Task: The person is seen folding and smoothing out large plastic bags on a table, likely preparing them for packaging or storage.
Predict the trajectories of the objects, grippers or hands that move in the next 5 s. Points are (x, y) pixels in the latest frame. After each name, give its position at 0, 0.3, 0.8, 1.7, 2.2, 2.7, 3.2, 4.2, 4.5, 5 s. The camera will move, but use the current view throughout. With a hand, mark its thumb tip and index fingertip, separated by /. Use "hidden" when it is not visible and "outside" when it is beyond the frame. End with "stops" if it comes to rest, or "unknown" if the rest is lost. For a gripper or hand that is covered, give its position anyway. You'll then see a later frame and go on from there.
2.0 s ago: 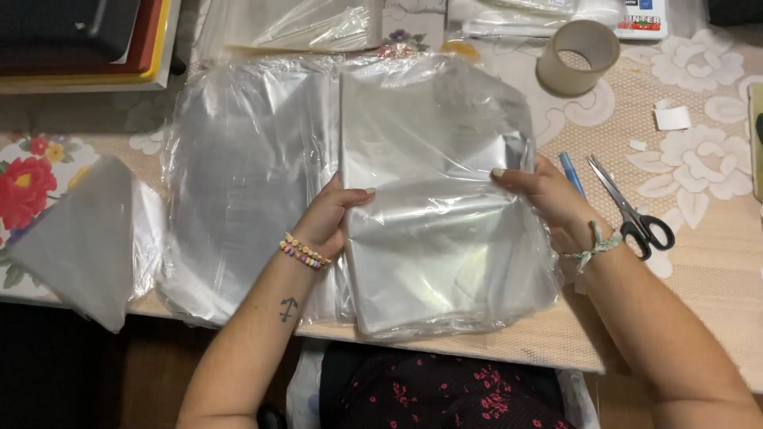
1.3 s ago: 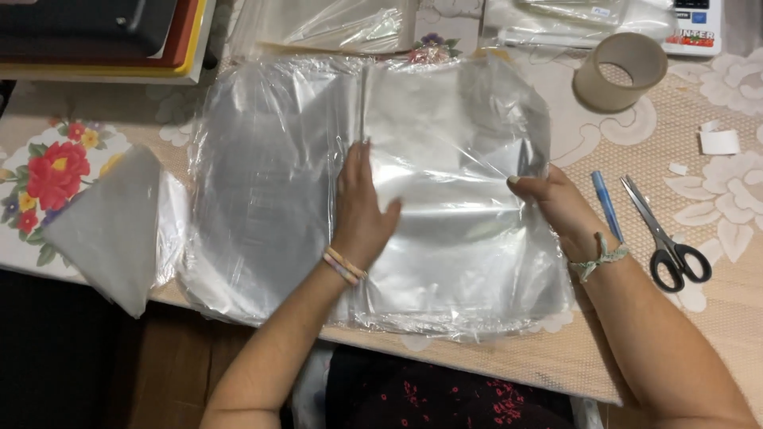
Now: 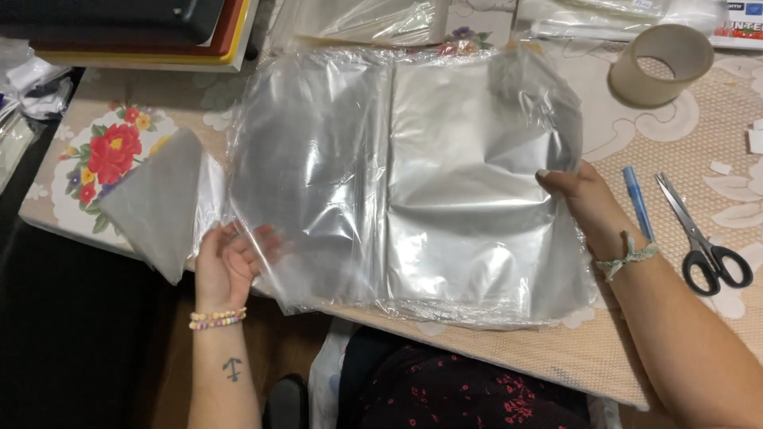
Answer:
clear plastic bag: hidden hidden hidden (477, 181) (270, 158) (292, 175) (296, 173) (308, 169) (308, 169) hidden
clear plastic bag: hidden hidden hidden hidden hidden hidden hidden hidden (461, 182) (417, 173)
left hand: (216, 223)/(239, 224) (262, 206)/(243, 188) (261, 206)/(242, 178) (525, 204)/(529, 197) (159, 168)/(232, 168) (235, 175)/(236, 164) (223, 160)/(227, 149) (514, 234)/(510, 173) (539, 224)/(546, 190) (374, 159)/(373, 151)
right hand: (541, 175)/(542, 164) (540, 175)/(541, 175) (537, 175)/(534, 168) (544, 148)/(521, 154) (537, 184)/(537, 173) (539, 185)/(539, 175) (540, 188)/(543, 172) (547, 165)/(535, 162) (552, 147)/(528, 156) (536, 175)/(527, 168)

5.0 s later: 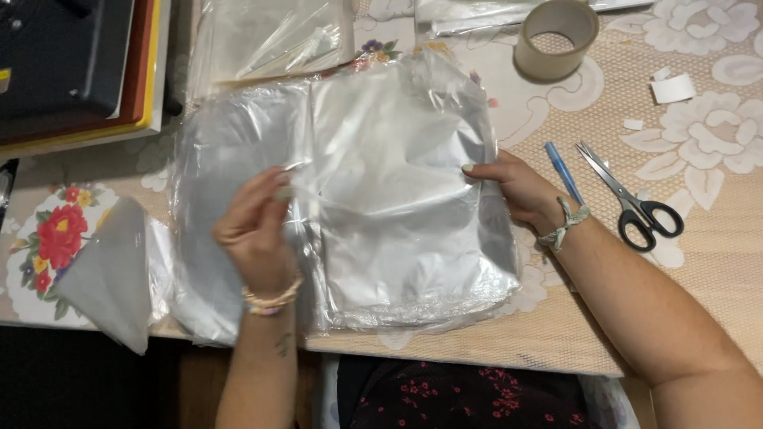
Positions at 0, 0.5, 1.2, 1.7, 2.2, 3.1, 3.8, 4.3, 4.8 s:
clear plastic bag: (352, 191) (231, 225) (255, 215) (256, 214) (258, 219) (244, 220) (244, 220) hidden hidden
clear plastic bag: hidden hidden hidden hidden hidden (403, 196) (400, 209) (288, 203) (237, 220)
left hand: (290, 192)/(287, 185) (129, 226)/(150, 220) (166, 222)/(163, 212) (180, 295)/(186, 274) (178, 315)/(173, 311) (454, 289)/(453, 265) (436, 275)/(419, 270) (257, 263)/(239, 265) (160, 323)/(134, 312)
right hand: (469, 166)/(463, 160) (475, 177)/(484, 169) (477, 177)/(486, 168) (477, 177)/(481, 167) (474, 174)/(470, 164) (476, 170)/(472, 155) (466, 155)/(461, 148) (472, 150)/(464, 148) (475, 163)/(477, 162)

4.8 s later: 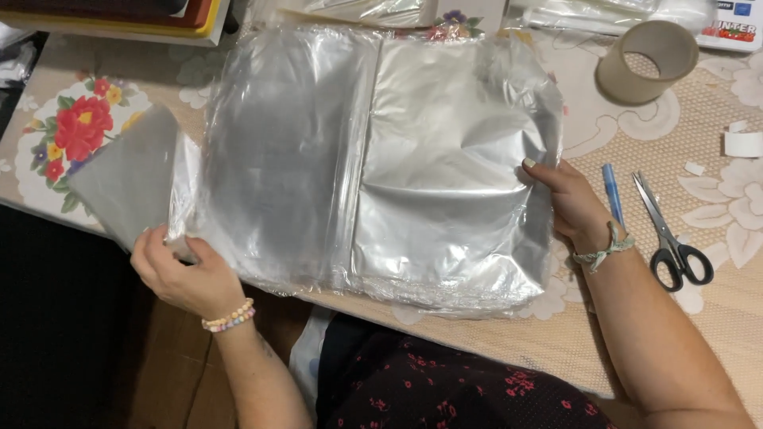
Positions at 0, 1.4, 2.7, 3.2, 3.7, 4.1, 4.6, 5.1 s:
clear plastic bag: hidden (415, 172) (287, 164) (287, 164) hidden hidden hidden hidden
clear plastic bag: hidden hidden (453, 179) (452, 180) (290, 155) (274, 156) (284, 163) (284, 163)
left hand: (184, 244)/(163, 227) (305, 198)/(296, 174) (477, 282)/(488, 270) (467, 269)/(464, 252) (259, 218)/(240, 213) (187, 250)/(174, 240) (491, 293)/(492, 259) (482, 269)/(479, 268)
right hand: (524, 166)/(525, 166) (532, 150)/(522, 147) (529, 162)/(522, 157) (542, 133)/(507, 138) (531, 159)/(522, 155) (534, 156)/(524, 154) (528, 162)/(520, 157) (523, 158)/(513, 151)

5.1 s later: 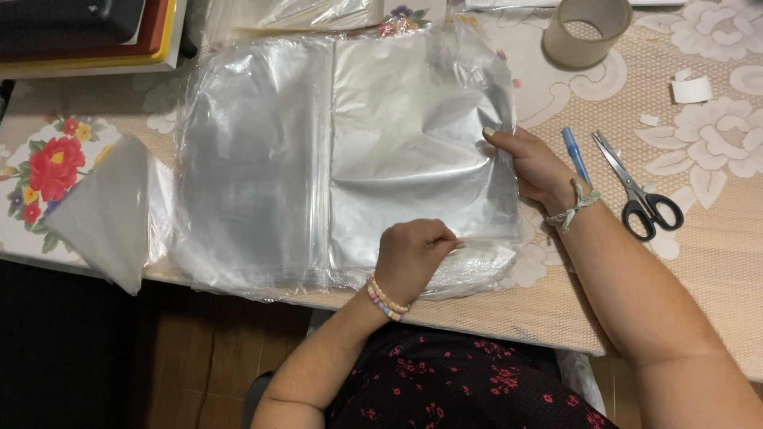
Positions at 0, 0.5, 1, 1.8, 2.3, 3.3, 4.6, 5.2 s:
clear plastic bag: (417, 161) (406, 155) (238, 164) (251, 164) (251, 164) hidden hidden hidden
clear plastic bag: hidden hidden hidden (418, 156) (418, 159) (338, 161) (249, 162) (249, 162)
left hand: (460, 244)/(457, 244) (379, 211)/(367, 196) (184, 252)/(164, 240) (474, 243)/(489, 232) (447, 239)/(461, 226) (239, 224)/(225, 215) (425, 91)/(450, 76) (480, 44)/(472, 4)
right hand: (485, 133)/(476, 129) (500, 122)/(482, 132) (500, 132)/(490, 133) (497, 134)/(486, 136) (496, 131)/(485, 133) (491, 124)/(477, 127) (488, 144)/(480, 138) (487, 145)/(482, 135)

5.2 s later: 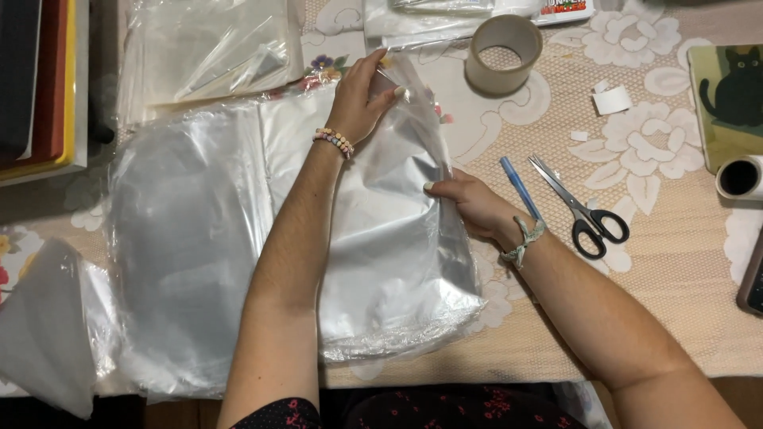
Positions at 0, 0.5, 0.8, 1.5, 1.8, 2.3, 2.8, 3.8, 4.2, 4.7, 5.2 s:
clear plastic bag: hidden hidden hidden hidden hidden (360, 212) (361, 217) (192, 252) (182, 257) stops
left hand: (402, 88)/(386, 50) (403, 85)/(374, 39) (400, 79)/(362, 30) (392, 77)/(378, 34) (377, 86)/(380, 53) (445, 336)/(439, 273) (409, 301)/(400, 296) (114, 369)/(112, 364) (431, 318)/(423, 256) (399, 306)/(422, 279) (396, 299)/(386, 291)
right hand: (427, 190)/(422, 177) (411, 162)/(408, 141) (389, 124)/(390, 121) (407, 97)/(401, 103) (401, 101)/(416, 106) (404, 99)/(415, 109) (402, 97)/(404, 109) (401, 98)/(407, 109) (404, 93)/(409, 110) (407, 97)/(415, 109) (406, 96)/(417, 108)

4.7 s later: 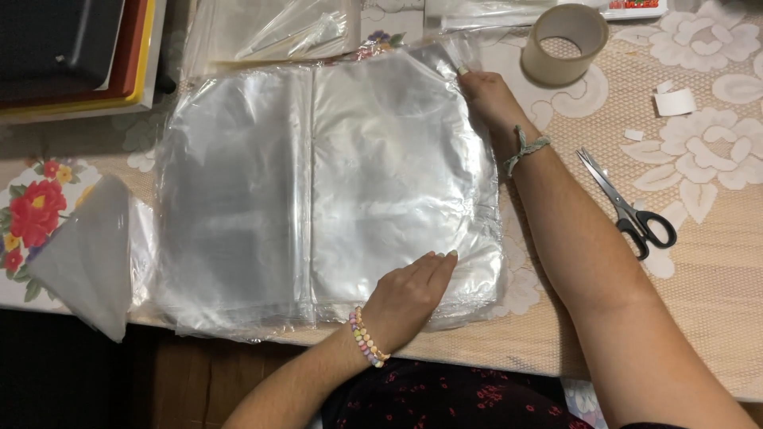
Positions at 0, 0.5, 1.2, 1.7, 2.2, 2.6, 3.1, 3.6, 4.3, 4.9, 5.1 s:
clear plastic bag: (399, 188) (400, 188) (366, 176) (223, 197) (232, 200) (233, 199) (233, 199) (233, 199) (233, 199) hidden hidden
clear plastic bag: hidden hidden hidden hidden hidden (401, 187) (401, 187) (404, 187) (386, 179) (237, 183) (219, 194)
left hand: (425, 282)/(452, 257) (426, 269)/(418, 261) (310, 237)/(311, 227) (157, 291)/(159, 287) (150, 302)/(143, 292) (359, 242)/(359, 239) (452, 288)/(469, 272) (459, 281)/(453, 285) (385, 240)/(386, 231) (161, 266)/(158, 258) (143, 287)/(142, 286)
right hand: (461, 78)/(468, 90) (460, 77)/(471, 89) (461, 51)/(436, 87) (432, 104)/(436, 88) (442, 82)/(443, 87) (460, 73)/(461, 90) (457, 70)/(464, 90) (458, 68)/(462, 92) (459, 70)/(460, 91) (440, 88)/(445, 87) (450, 82)/(456, 92)

